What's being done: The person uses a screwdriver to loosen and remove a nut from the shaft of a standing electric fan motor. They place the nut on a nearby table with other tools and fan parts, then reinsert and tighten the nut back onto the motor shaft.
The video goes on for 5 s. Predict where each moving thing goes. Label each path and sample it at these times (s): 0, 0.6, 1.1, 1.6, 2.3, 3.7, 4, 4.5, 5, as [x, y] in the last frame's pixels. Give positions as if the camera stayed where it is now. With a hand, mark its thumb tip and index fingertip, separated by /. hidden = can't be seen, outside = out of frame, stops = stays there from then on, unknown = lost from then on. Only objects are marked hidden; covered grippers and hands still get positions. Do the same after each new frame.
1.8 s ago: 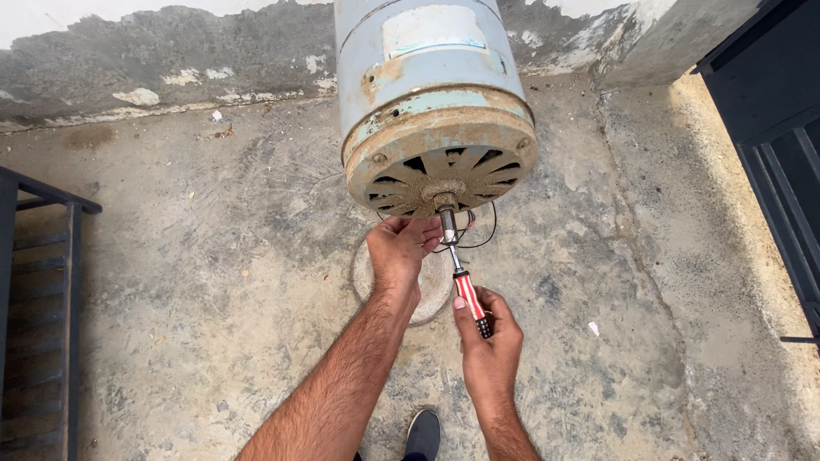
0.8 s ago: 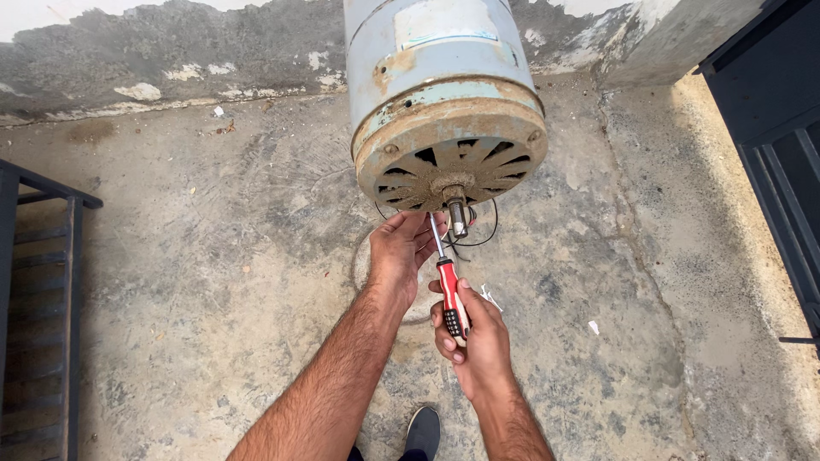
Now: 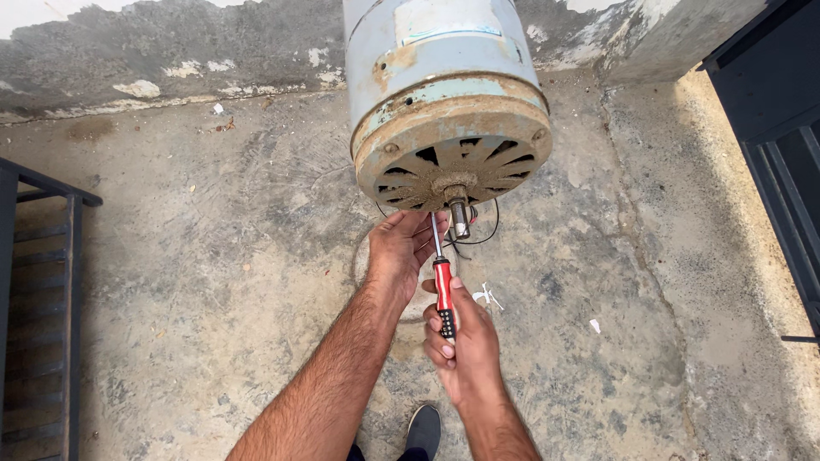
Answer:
red and white flag-pattern screwdriver: [442, 277] [450, 277] [450, 272] [461, 268] [453, 275] [450, 271] [455, 268] [450, 273] [401, 282]
left hand: [419, 210]/[428, 211] [422, 210]/[430, 212] [409, 208]/[428, 211] [418, 209]/[432, 212] [420, 208]/[432, 210] [423, 209]/[432, 212] [418, 209]/[429, 208] [430, 221]/[440, 216] [402, 237]/[418, 240]
right hand: [459, 285]/[429, 288] [461, 279]/[433, 282] [452, 282]/[451, 281] [468, 276]/[459, 280] [467, 281]/[439, 285] [454, 282]/[442, 285] [453, 286]/[462, 278] [432, 291]/[464, 271] [457, 208]/[449, 212]

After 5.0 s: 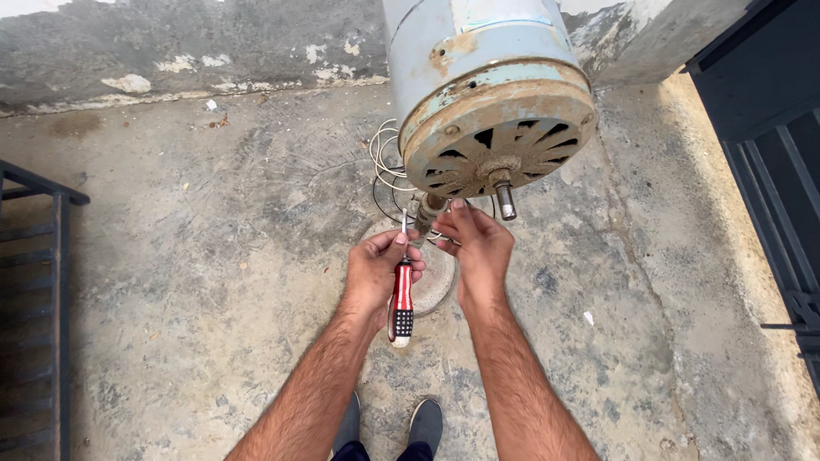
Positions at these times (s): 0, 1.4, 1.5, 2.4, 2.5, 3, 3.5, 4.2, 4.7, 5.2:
red and white flag-pattern screwdriver: [404, 282] [381, 262] [380, 263] [366, 274] [354, 281] outside outside outside outside outside
small dark metal nut: hidden [436, 193] [436, 193] [418, 225] [405, 241] hidden hidden hidden outside outside
left hand: [403, 235]/[419, 238] [386, 215]/[402, 220] [386, 215]/[402, 220] [366, 224]/[385, 226] [351, 230]/[371, 230] [142, 410]/[185, 385] outside outside outside outside
right hand: [459, 204]/[450, 208] [459, 199]/[450, 199] [459, 195]/[451, 199] [448, 231]/[450, 217] [444, 240]/[445, 223] [405, 371]/[380, 349] outside outside outside outside

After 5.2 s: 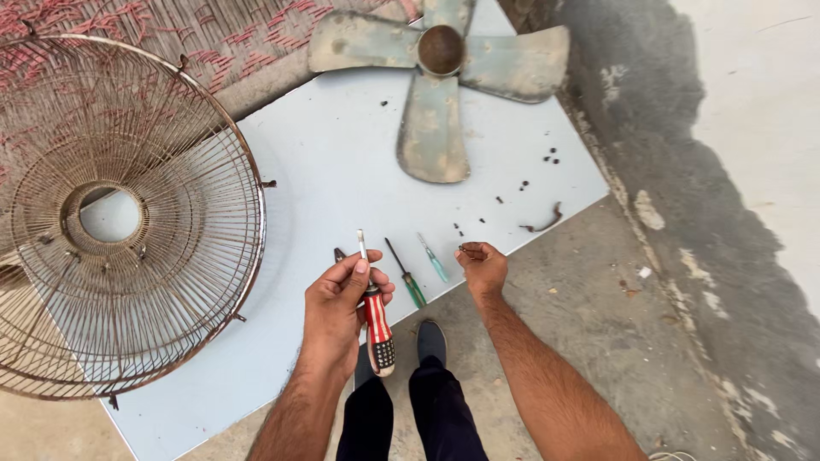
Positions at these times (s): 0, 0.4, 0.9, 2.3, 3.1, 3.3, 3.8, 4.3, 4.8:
red and white flag-pattern screwdriver: [374, 309] [377, 284] [402, 289] outside outside outside outside outside outside
left hand: [363, 263]/[379, 257] [368, 243]/[382, 242] [399, 237]/[415, 235] outside outside outside outside outside outside
right hand: [457, 253]/[462, 252] [447, 243]/[454, 236] [480, 257]/[488, 251] outside outside outside outside outside outside

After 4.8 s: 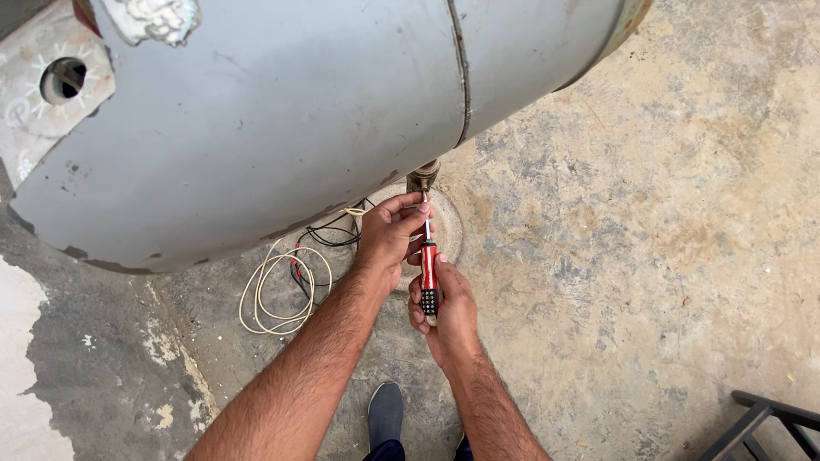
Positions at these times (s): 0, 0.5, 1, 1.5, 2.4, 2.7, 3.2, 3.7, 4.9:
red and white flag-pattern screwdriver: [428, 261] [417, 265] [391, 268] [396, 276] outside outside outside outside outside
left hand: [428, 209]/[427, 200] [423, 210]/[436, 218] [404, 210]/[412, 225] [414, 211]/[425, 229] [715, 392]/[694, 389] outside outside outside outside
right hand: [443, 256]/[415, 261] [426, 260]/[407, 272] [450, 182]/[428, 194] [458, 185]/[437, 192] [616, 430]/[612, 412] outside outside outside outside

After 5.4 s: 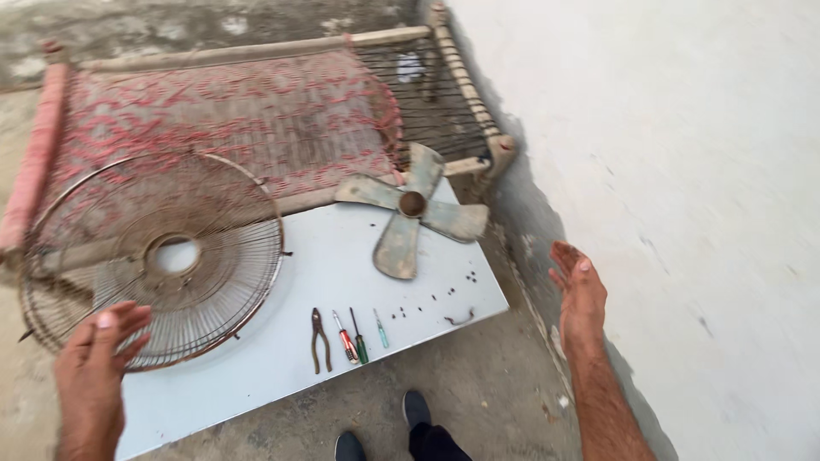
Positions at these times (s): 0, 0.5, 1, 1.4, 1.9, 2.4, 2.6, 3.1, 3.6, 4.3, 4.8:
left hand: [108, 314]/[130, 307] [79, 267]/[100, 254] outside outside [117, 251]/[129, 231] [450, 211]/[464, 203] [544, 290]/[556, 282] outside outside outside outside
right hand: [586, 263]/[564, 248] [682, 303]/[652, 273] [584, 231]/[560, 210] [555, 222]/[527, 199] [685, 326]/[650, 292] outside outside unknown

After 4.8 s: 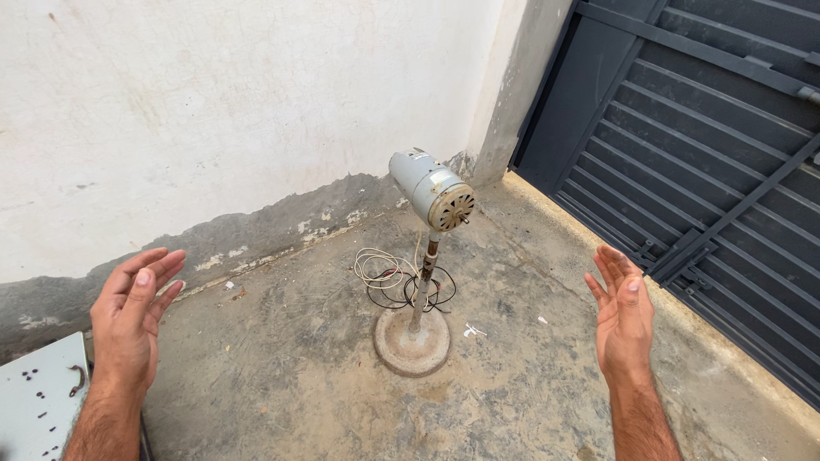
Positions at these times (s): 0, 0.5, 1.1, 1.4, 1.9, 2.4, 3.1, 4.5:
left hand: [145, 267]/[161, 254] [90, 302]/[111, 285] outside outside unknown
right hand: [636, 279]/[611, 251] [560, 270]/[544, 247] [373, 262]/[362, 247] [251, 280]/[241, 270] [22, 385]/[27, 373] [1, 431]/[2, 421] outside outside

